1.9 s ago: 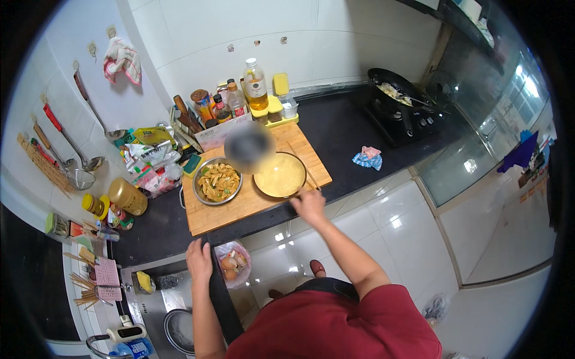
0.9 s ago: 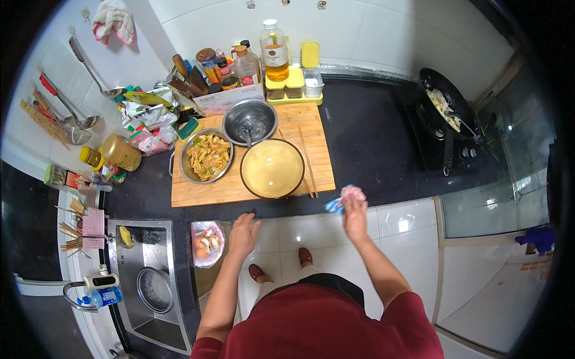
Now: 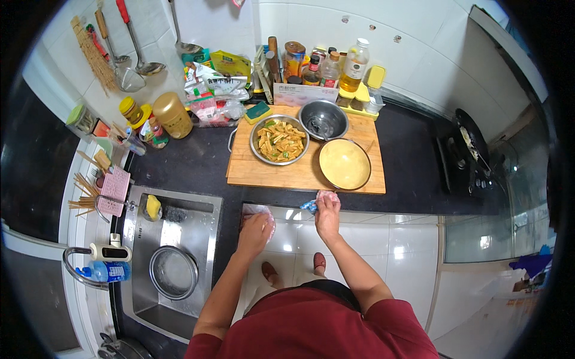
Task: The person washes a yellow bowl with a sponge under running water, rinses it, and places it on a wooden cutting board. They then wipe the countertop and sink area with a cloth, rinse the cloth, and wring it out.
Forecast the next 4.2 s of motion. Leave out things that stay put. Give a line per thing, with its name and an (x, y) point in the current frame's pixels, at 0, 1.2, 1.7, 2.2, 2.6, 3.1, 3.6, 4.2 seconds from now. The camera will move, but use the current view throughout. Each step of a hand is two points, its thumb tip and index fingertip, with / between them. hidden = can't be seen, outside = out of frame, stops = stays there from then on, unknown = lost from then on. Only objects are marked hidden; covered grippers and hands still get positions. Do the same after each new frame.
pink and blue striped dishcloth: (321, 202) (191, 194) (167, 181) (151, 161) (195, 180) (170, 236) (122, 230) (122, 214)
left hand: (270, 224)/(268, 218) (215, 213)/(207, 199) (184, 193)/(178, 182) (168, 172)/(161, 162) (214, 199)/(216, 188) (194, 244)/(189, 237) (139, 235)/(127, 229) (140, 223)/(135, 215)
right hand: (321, 209)/(320, 198) (214, 190)/(207, 180) (213, 193)/(205, 184) (213, 195)/(208, 187) (221, 182)/(216, 176) (208, 191)/(204, 184) (208, 194)/(207, 184) (208, 196)/(206, 185)

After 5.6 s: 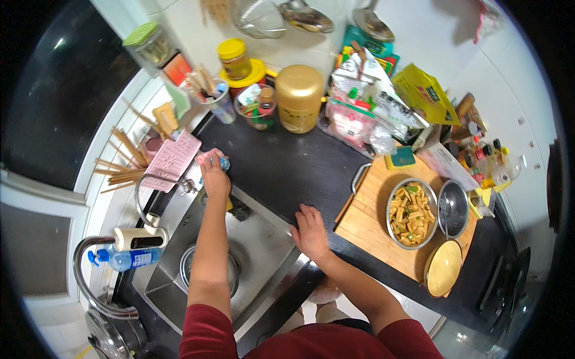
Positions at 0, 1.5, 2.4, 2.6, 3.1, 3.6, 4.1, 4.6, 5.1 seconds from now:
pink and blue striped dishcloth: (214, 161) (319, 251) (346, 239) (332, 250) (345, 223) (345, 223) (340, 218) (260, 197) (317, 239)
left hand: (217, 170)/(216, 153) (311, 265)/(325, 259) (286, 304)/(284, 288) (291, 306)/(293, 293) (321, 288)/(326, 275) (325, 281)/(325, 266) (328, 285)/(329, 271) (297, 315)/(289, 305) (294, 318)/(288, 307)
right hand: (293, 228)/(298, 214) (332, 287)/(335, 274) (352, 256)/(353, 241) (344, 256)/(341, 243) (332, 272)/(328, 260) (329, 272)/(326, 268) (345, 229)/(342, 218) (271, 198)/(261, 195) (328, 245)/(321, 242)

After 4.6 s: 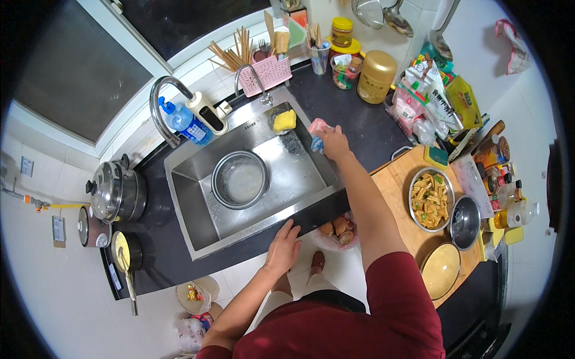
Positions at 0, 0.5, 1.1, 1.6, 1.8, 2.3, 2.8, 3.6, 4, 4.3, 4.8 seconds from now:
pink and blue striped dishcloth: (318, 135) (347, 188) (332, 202) (348, 145) (313, 110) (265, 116) (236, 131) (248, 234) (171, 258) (184, 256) (157, 253)
left hand: (299, 242)/(299, 227) (296, 241)/(297, 226) (265, 243)/(265, 228) (265, 211)/(264, 197) (259, 211)/(257, 198) (253, 209)/(249, 197) (242, 215)/(239, 204) (216, 249)/(213, 238) (178, 267)/(168, 257) (195, 266)/(183, 254) (164, 254)/(153, 249)
right hand: (326, 139)/(320, 133) (354, 197)/(349, 192) (331, 215)/(333, 203) (341, 152)/(347, 140) (313, 119)/(312, 109) (271, 120)/(267, 109) (243, 134)/(238, 129) (253, 247)/(244, 233) (186, 266)/(171, 255) (203, 253)/(191, 243) (200, 242)/(190, 234)

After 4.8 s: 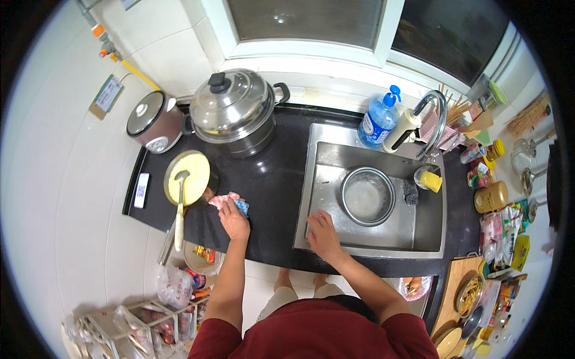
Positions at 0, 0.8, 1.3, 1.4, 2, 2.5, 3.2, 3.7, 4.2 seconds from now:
pink and blue striped dishcloth: (230, 204) (265, 172) (305, 124) (321, 122) (319, 135) (309, 154) (241, 168) (202, 220) (271, 238)
left hand: (239, 211)/(230, 198) (271, 181)/(265, 165) (309, 128)/(312, 124) (328, 128)/(332, 123) (318, 148)/(326, 137) (305, 170)/(313, 157) (248, 180)/(246, 166) (209, 230)/(204, 217) (274, 257)/(275, 241)
right hand: (313, 233)/(309, 219) (301, 216)/(298, 205) (336, 229)/(337, 219) (340, 232)/(341, 221) (337, 227)/(336, 217) (324, 232)/(322, 222) (295, 231)/(291, 223) (263, 240)/(258, 232) (329, 277)/(327, 268)

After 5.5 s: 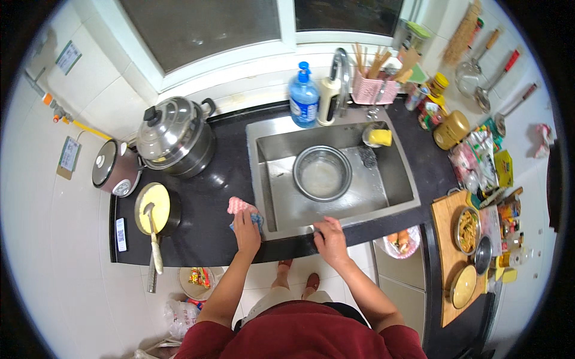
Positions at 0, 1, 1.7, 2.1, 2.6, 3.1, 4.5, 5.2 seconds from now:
pink and blue striped dishcloth: (244, 214) (240, 139) (300, 135) (319, 151) (373, 211) (406, 215) (381, 220) (225, 239)
left hand: (257, 223)/(252, 208) (243, 144)/(241, 136) (297, 141)/(304, 136) (314, 156)/(320, 147) (341, 223)/(351, 210) (334, 237)/(340, 227) (309, 252)/(312, 243) (208, 246)/(208, 238)
right hand: (320, 236)/(317, 227) (291, 217)/(289, 208) (305, 214)/(305, 204) (321, 218)/(324, 207) (371, 221)/(376, 210) (400, 225)/(403, 218) (371, 232)/(376, 221) (226, 245)/(222, 241)

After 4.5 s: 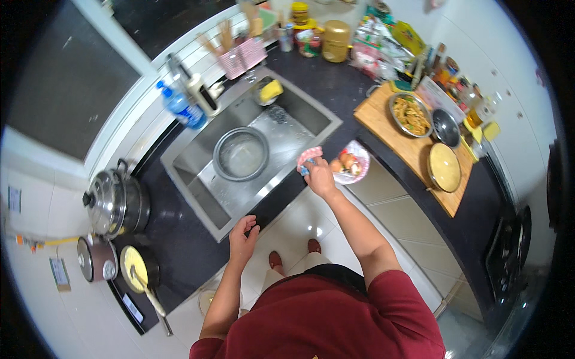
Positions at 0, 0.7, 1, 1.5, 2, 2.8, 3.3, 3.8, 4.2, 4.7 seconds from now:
pink and blue striped dishcloth: (309, 160) (195, 259) (180, 209) (187, 280) (223, 214) (238, 215) (240, 190) (232, 180) (217, 168) (226, 154)
left hand: (257, 227)/(254, 218) (184, 272)/(181, 266) (194, 291)/(190, 286) (196, 301)/(194, 298) (211, 250)/(201, 242) (223, 219)/(220, 222) (222, 187)/(224, 192) (230, 191)/(225, 187) (213, 177)/(207, 177) (225, 161)/(219, 159)
right hand: (307, 176)/(304, 163) (199, 264)/(194, 262) (182, 217)/(177, 212) (201, 285)/(189, 286) (227, 211)/(219, 201) (247, 206)/(241, 202) (238, 177)/(233, 174) (235, 170)/(233, 171) (228, 124)/(229, 110) (232, 106)/(227, 99)

